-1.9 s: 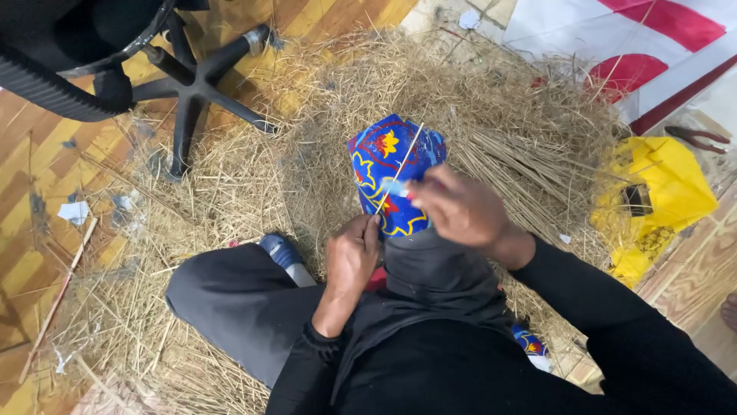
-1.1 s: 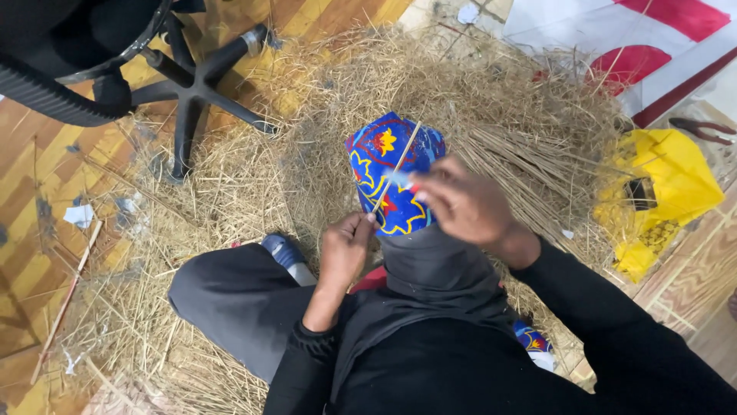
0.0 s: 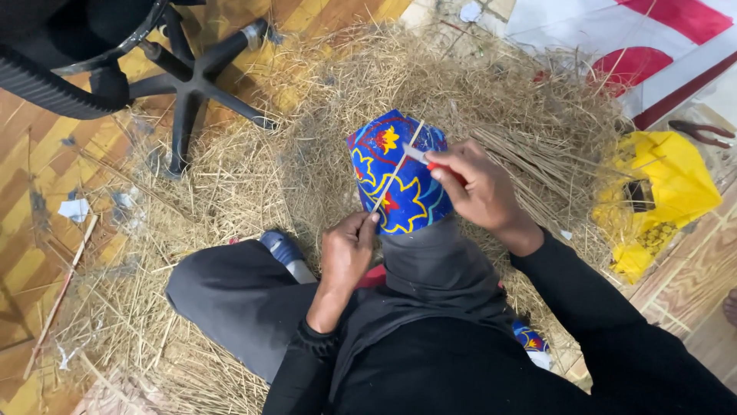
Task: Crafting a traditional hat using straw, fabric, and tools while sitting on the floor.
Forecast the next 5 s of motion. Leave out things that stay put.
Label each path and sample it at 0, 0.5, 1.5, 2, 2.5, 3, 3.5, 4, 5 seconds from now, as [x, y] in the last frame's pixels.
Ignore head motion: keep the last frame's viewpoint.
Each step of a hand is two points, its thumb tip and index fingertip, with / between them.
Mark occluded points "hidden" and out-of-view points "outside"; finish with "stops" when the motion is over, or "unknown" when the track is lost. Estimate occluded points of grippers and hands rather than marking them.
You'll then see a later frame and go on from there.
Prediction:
red utility knife: [436, 167] [414, 197] [413, 178] [410, 193] [409, 186] [415, 174] [406, 194] [431, 180] [465, 135]
long thin bamboo strip: [397, 168] [395, 168] [393, 167] [394, 169] [393, 168] [391, 170] [390, 175] [398, 180] [392, 186]
left hand: [376, 217]/[380, 223] [371, 218]/[379, 229] [370, 218]/[380, 233] [372, 219]/[380, 235] [371, 218]/[379, 234] [368, 218]/[377, 236] [367, 222]/[375, 241] [374, 229]/[382, 230] [366, 231]/[375, 247]
right hand: [435, 174]/[426, 158] [412, 208]/[397, 200] [415, 185]/[403, 176] [409, 201]/[398, 197] [416, 190]/[403, 185] [417, 181]/[405, 172] [410, 200]/[403, 196] [428, 187]/[423, 169] [463, 139]/[457, 128]

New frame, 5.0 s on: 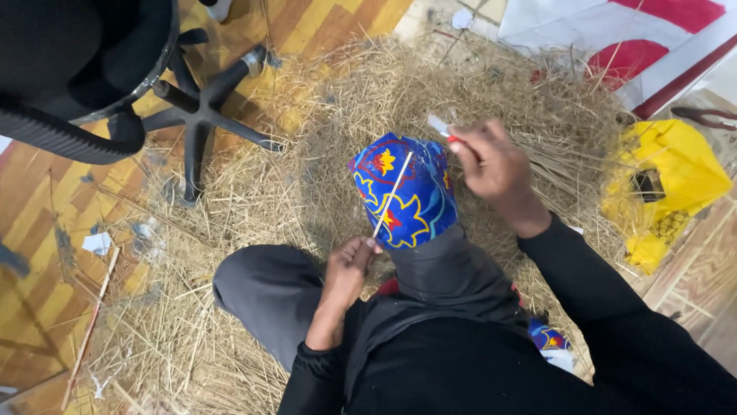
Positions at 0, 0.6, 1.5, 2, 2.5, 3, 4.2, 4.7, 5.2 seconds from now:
red utility knife: [456, 141] [430, 190] [441, 166] [443, 166] [431, 183] [431, 198] [443, 143] [468, 132] [469, 114]
long thin bamboo strip: [393, 195] [402, 184] [418, 166] [421, 155] [418, 143] [379, 209] [402, 173] [421, 163] [410, 168]
left hand: [372, 240]/[381, 254] [378, 231]/[389, 243] [383, 237]/[391, 245] [383, 228]/[392, 234] [380, 231]/[389, 234] [370, 219]/[370, 226] [384, 234]/[388, 232] [387, 222]/[392, 221] [386, 216]/[394, 218]
right hand: [454, 145]/[448, 135] [406, 196]/[403, 193] [414, 166]/[419, 172] [415, 165]/[414, 168] [407, 186]/[405, 187] [428, 194]/[417, 182] [416, 140]/[413, 138] [450, 110]/[442, 114] [448, 104]/[448, 112]

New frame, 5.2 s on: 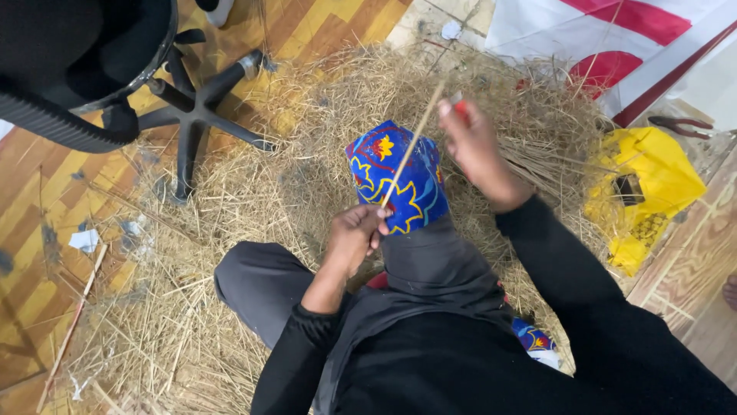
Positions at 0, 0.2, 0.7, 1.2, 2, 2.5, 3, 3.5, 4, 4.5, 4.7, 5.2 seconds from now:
red utility knife: [462, 113] [405, 185] [407, 182] [416, 163] [410, 190] [410, 192] [407, 193] [404, 202] [411, 187] [416, 172] [412, 183] [431, 152]
long thin bamboo strip: [404, 164] [396, 159] [392, 166] [390, 168] [398, 165] [397, 166] [393, 168] [393, 170] [394, 171] stops
left hand: [380, 211]/[387, 213] [380, 195]/[387, 197] [382, 197]/[391, 198] [379, 204]/[389, 206] [382, 196]/[391, 207] [382, 211]/[391, 217] [378, 200]/[389, 209] [380, 212]/[389, 223] [381, 213]/[391, 225] [380, 221]/[390, 230] [379, 220]/[390, 231] [377, 226]/[388, 239]
right hand: [442, 102]/[442, 111] [406, 190]/[399, 174] [402, 190]/[398, 182] [413, 170]/[410, 162] [409, 196]/[402, 182] [407, 196]/[409, 194] [402, 203]/[394, 192] [399, 210]/[398, 207] [415, 189]/[412, 191] [419, 177]/[423, 179] [409, 191]/[401, 185] [431, 158]/[433, 158]

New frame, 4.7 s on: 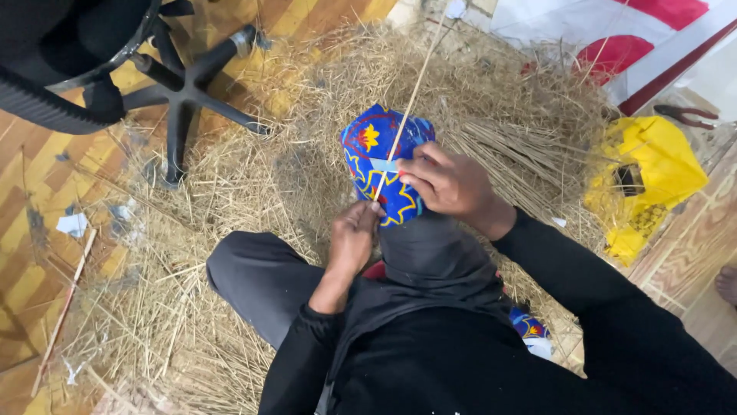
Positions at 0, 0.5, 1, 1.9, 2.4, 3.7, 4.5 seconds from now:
red utility knife: [409, 169] [429, 136] [410, 176] [405, 185] [406, 175] [406, 178] [406, 158]
left hand: [375, 208]/[386, 219] [372, 214]/[384, 227] [373, 216]/[384, 222] [378, 196]/[390, 205] stops
right hand: [405, 178]/[398, 171] [429, 143]/[431, 144] [407, 184]/[399, 174] [401, 194]/[393, 186] [401, 187]/[393, 178] [404, 188]/[393, 179] [401, 170]/[393, 159]

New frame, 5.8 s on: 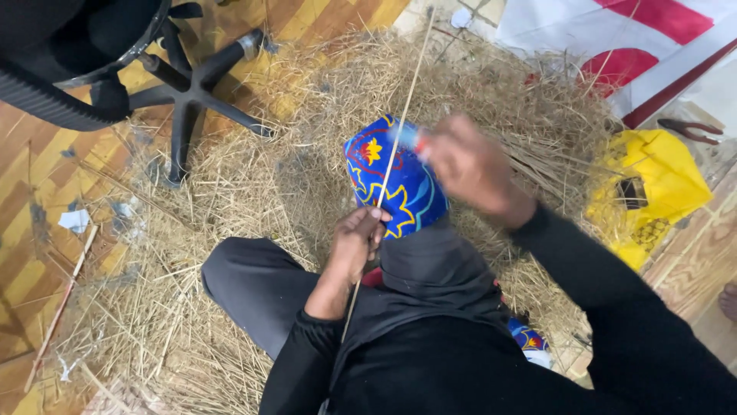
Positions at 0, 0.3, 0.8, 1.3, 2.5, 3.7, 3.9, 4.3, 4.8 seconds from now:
red utility knife: [424, 145] [410, 185] [428, 151] [420, 156] [412, 184] [415, 199] [414, 187] [412, 182] [416, 161]
left hand: [374, 212]/[387, 216] [376, 211]/[387, 217] [374, 219]/[386, 225] [364, 238]/[376, 243] [381, 208]/[392, 214] [381, 208]/[392, 213] [382, 208]/[393, 213] [382, 204]/[393, 213] [379, 213]/[388, 221]
right hand: [427, 147]/[428, 147] [409, 194]/[401, 186] [430, 155]/[429, 153] [418, 164]/[406, 151] [411, 194]/[402, 180] [412, 210]/[403, 196] [412, 196]/[404, 184] [408, 190]/[398, 177] [413, 170]/[404, 156]

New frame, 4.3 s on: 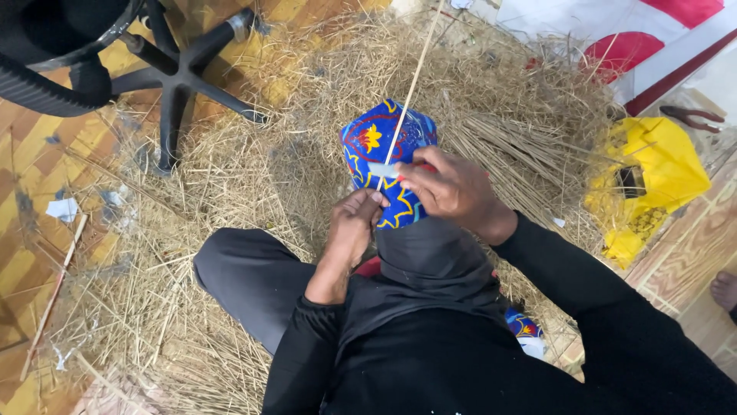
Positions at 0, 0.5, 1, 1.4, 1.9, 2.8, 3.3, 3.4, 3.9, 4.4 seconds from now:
red utility knife: [408, 173] [411, 152] [402, 186] [422, 145] [409, 169] [433, 134] [418, 154] [428, 132] [409, 168] [406, 168]
left hand: [377, 196]/[387, 205] [373, 205]/[382, 212] [372, 201]/[383, 211] [368, 214]/[379, 225] [372, 198]/[381, 199] [365, 219]/[374, 232] [367, 220]/[376, 233] [367, 221]/[376, 234] [365, 211]/[372, 226] [348, 223]/[353, 238]
right hand: [403, 181]/[393, 169] [408, 160]/[399, 146] [399, 192]/[397, 187] [417, 152]/[412, 144] [404, 178]/[394, 165] [438, 138]/[440, 137] [421, 160]/[421, 158] [426, 138]/[430, 135] [407, 176]/[397, 165] [403, 178]/[394, 165]

